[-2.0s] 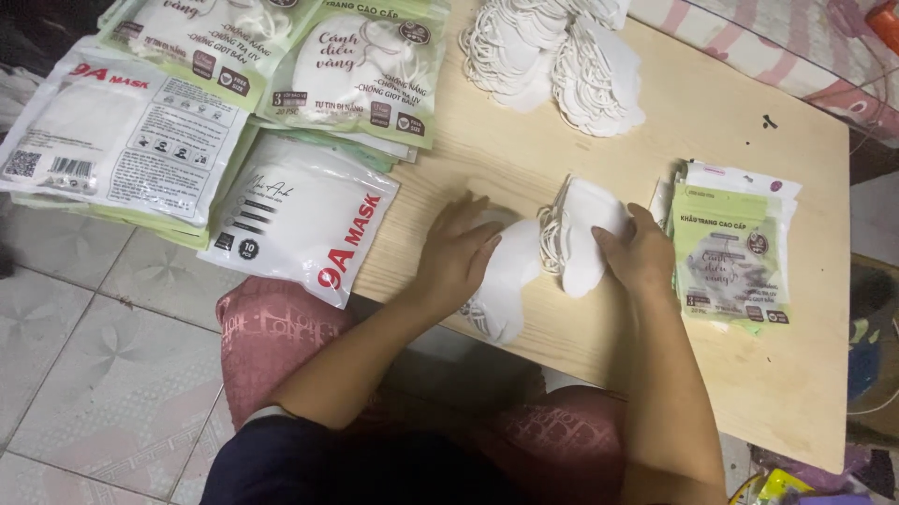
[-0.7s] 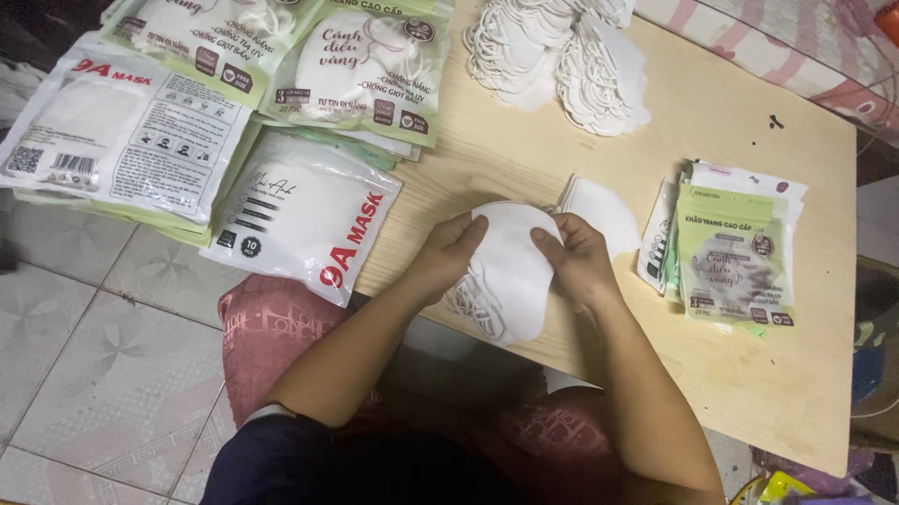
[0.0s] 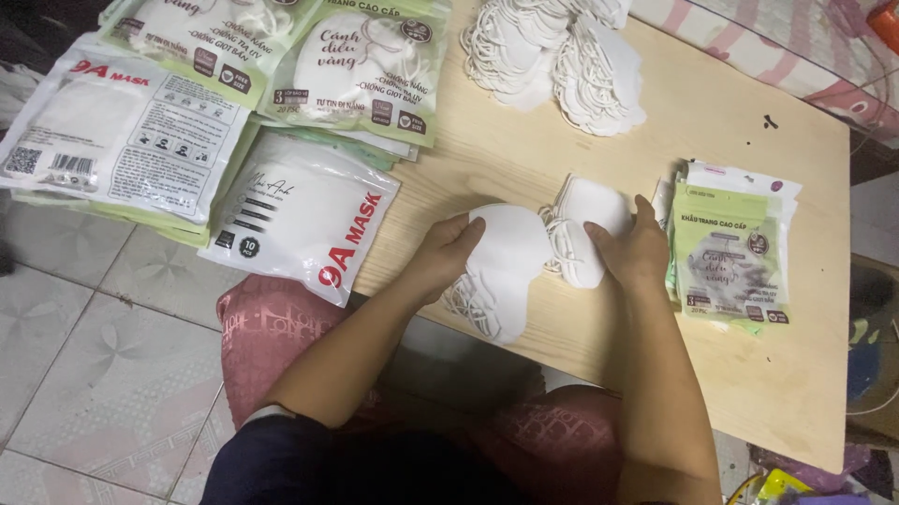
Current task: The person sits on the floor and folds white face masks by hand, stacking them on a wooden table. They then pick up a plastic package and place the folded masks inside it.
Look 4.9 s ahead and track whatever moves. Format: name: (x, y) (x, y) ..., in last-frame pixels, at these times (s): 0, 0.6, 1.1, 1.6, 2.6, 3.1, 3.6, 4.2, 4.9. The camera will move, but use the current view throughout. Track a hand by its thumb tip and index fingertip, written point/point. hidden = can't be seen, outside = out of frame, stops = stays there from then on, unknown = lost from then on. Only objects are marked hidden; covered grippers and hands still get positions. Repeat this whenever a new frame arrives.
white face mask: (590, 229) (592, 227) (585, 244) (517, 265) (512, 263) hidden hidden hidden hidden
white face mask: hidden hidden hidden (597, 209) (597, 209) (590, 228) (595, 231) (603, 221) (523, 265)
left hand: (481, 216)/(497, 222) (481, 216)/(498, 225) (481, 215)/(498, 225) (472, 207)/(497, 218) (478, 211)/(495, 215) (483, 226)/(485, 208) (487, 239)/(497, 221) (488, 241)/(497, 231) (489, 220)/(495, 220)
right hand: (588, 225)/(640, 200) (627, 212)/(637, 192) (631, 210)/(638, 200) (557, 231)/(565, 222) (542, 225)/(545, 215) (601, 231)/(635, 206) (623, 229)/(648, 201) (649, 210)/(663, 201) (561, 237)/(568, 229)

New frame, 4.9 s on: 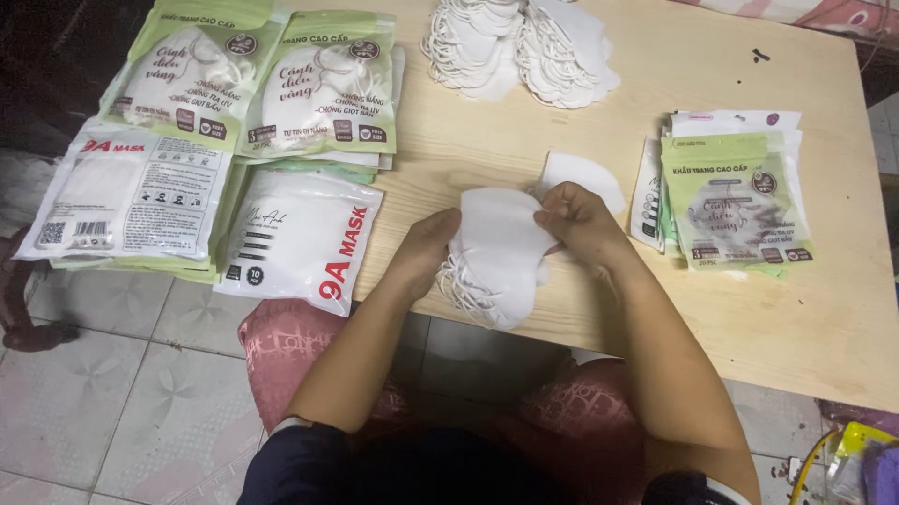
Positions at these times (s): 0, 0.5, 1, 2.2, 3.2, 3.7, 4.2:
stack of folded white masks: (492, 261) (487, 232) (490, 252) (475, 236) (483, 251) (475, 259) (486, 257)
white face mask: (503, 250) (581, 236) (516, 238) hidden hidden hidden hidden
white face mask: hidden hidden (569, 171) (571, 202) (574, 203) (517, 238) (489, 254)
left hand: (459, 212)/(469, 211) (433, 212)/(452, 196) (438, 208)/(458, 191) (440, 202)/(446, 188) (445, 207)/(454, 203) (445, 206)/(456, 200) (446, 205)/(461, 198)
right hand: (536, 216)/(542, 207) (605, 186)/(609, 172) (559, 203)/(561, 192) (581, 207)/(609, 173) (596, 185)/(606, 174) (541, 204)/(545, 196) (517, 217)/(527, 184)

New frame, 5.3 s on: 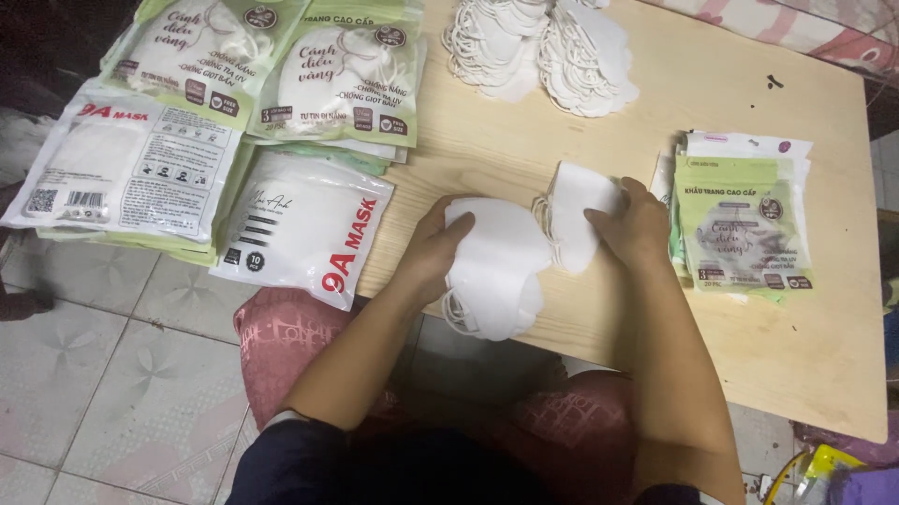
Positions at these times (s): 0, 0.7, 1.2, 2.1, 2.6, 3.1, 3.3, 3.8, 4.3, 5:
stack of folded white masks: (494, 261) (491, 254) (489, 264) (489, 250) (492, 252) (489, 262) (493, 256) (412, 193) (473, 246) (481, 256)
loose pile of white masks: hidden hidden hidden hidden hidden hidden hidden (502, 227) (548, 220) (537, 218)
white face mask: (582, 212) (621, 193) (505, 255) hidden hidden hidden hidden hidden hidden hidden
white face mask: hidden hidden (584, 187) (576, 212) (594, 206) (516, 247) hidden hidden hidden hidden
left hand: (471, 213)/(478, 199) (462, 209)/(468, 196) (454, 198)/(467, 191) (452, 197)/(459, 189) (458, 201)/(463, 192) (459, 192)/(463, 193) (466, 202)/(471, 197) (359, 162)/(364, 155) (449, 195)/(451, 188) (464, 208)/(471, 202)
right hand: (593, 213)/(625, 180) (667, 179)/(693, 167) (541, 218)/(550, 201) (597, 212)/(619, 189) (623, 192)/(631, 182) (543, 220)/(556, 184) (516, 229)/(526, 192) (472, 298)/(461, 271) (590, 192)/(588, 173) (624, 175)/(625, 166)

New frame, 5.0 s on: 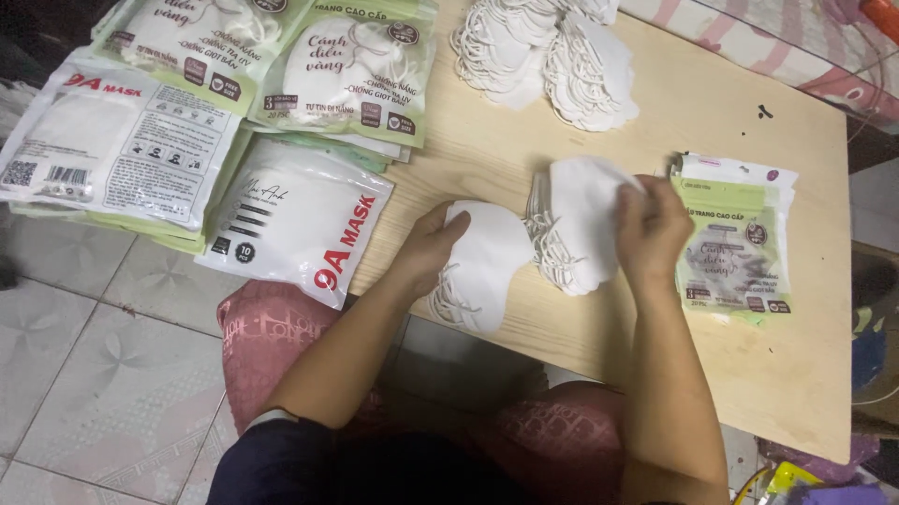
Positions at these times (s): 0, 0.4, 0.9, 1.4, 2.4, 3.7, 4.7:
white face mask: (587, 217) (509, 251) (489, 256) hidden hidden hidden hidden
white face mask: hidden hidden hidden (578, 225) (551, 243) hidden hidden
white face mask: hidden hidden hidden hidden hidden (573, 225) (508, 256)
right hand: (628, 191)/(629, 182) (541, 218)/(542, 211) (518, 227)/(521, 220) (632, 197)/(631, 194) (580, 207)/(584, 205) (573, 225)/(612, 190) (515, 233)/(529, 204)

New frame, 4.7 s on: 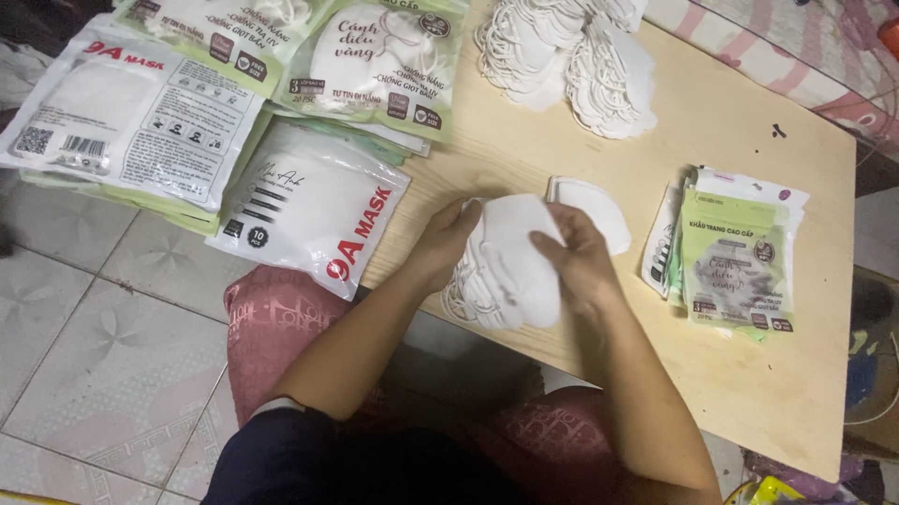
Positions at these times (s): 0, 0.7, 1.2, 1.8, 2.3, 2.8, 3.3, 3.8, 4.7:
stack of folded white masks: (489, 272) (498, 263) (498, 263) (506, 268) (502, 256) (496, 260) (517, 272) (527, 243) (518, 283)
loose pile of white masks: (590, 219) (590, 219) (590, 219) (590, 219) (617, 231) (619, 204) (608, 212) stops
white face mask: hidden (586, 228) (585, 229) (518, 257) hidden hidden hidden hidden hidden
left hand: (479, 200)/(487, 199) (487, 213)/(493, 203) (487, 212)/(493, 205) (490, 194)/(491, 202) (484, 212)/(468, 181) (475, 217)/(483, 200) (480, 194)/(493, 191) (484, 199)/(494, 214) (484, 193)/(502, 189)
right hand: (533, 233)/(548, 206) (592, 226)/(630, 196) (596, 224)/(628, 192) (548, 224)/(555, 213) (562, 276)/(574, 248) (586, 254)/(591, 218) (541, 278)/(550, 237) (513, 273)/(528, 241) (531, 269)/(531, 239)

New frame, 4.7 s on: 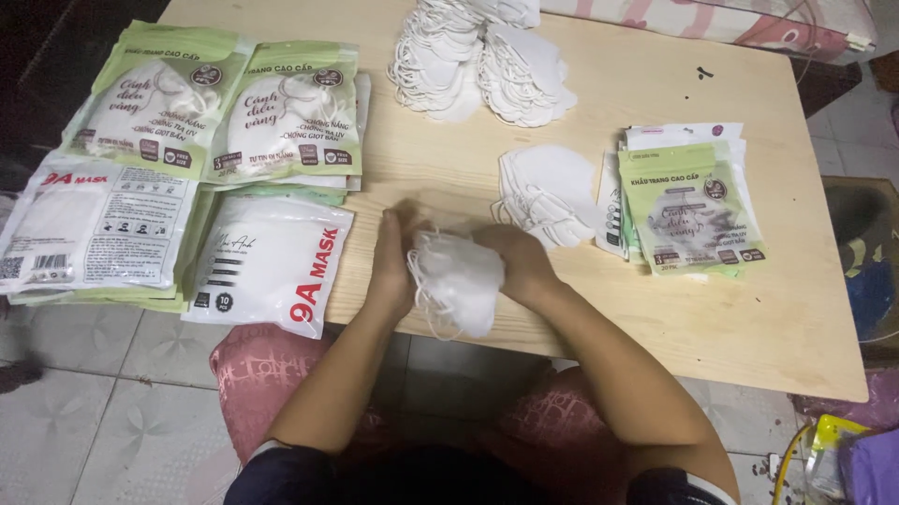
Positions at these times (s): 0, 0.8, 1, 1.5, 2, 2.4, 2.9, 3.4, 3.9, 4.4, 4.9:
stack of folded white masks: (458, 281) (465, 270) (470, 271) (444, 269) (431, 276) stops
left hand: (389, 207)/(417, 199) (453, 255)/(455, 234) (457, 251)/(447, 223) (410, 216)/(413, 204) (407, 224)/(452, 240) (407, 214)/(466, 226) (403, 221)/(446, 235) (401, 213)/(443, 228) (398, 211)/(440, 222) (403, 213)/(445, 225) (402, 215)/(436, 226)
right hand: (472, 265)/(467, 238) (490, 252)/(494, 194) (480, 265)/(479, 237) (442, 280)/(451, 255) (453, 278)/(443, 259) (454, 273)/(452, 226) (444, 291)/(437, 266) (438, 296)/(432, 267) (445, 283)/(434, 254) (451, 283)/(440, 259) (442, 288)/(436, 262)

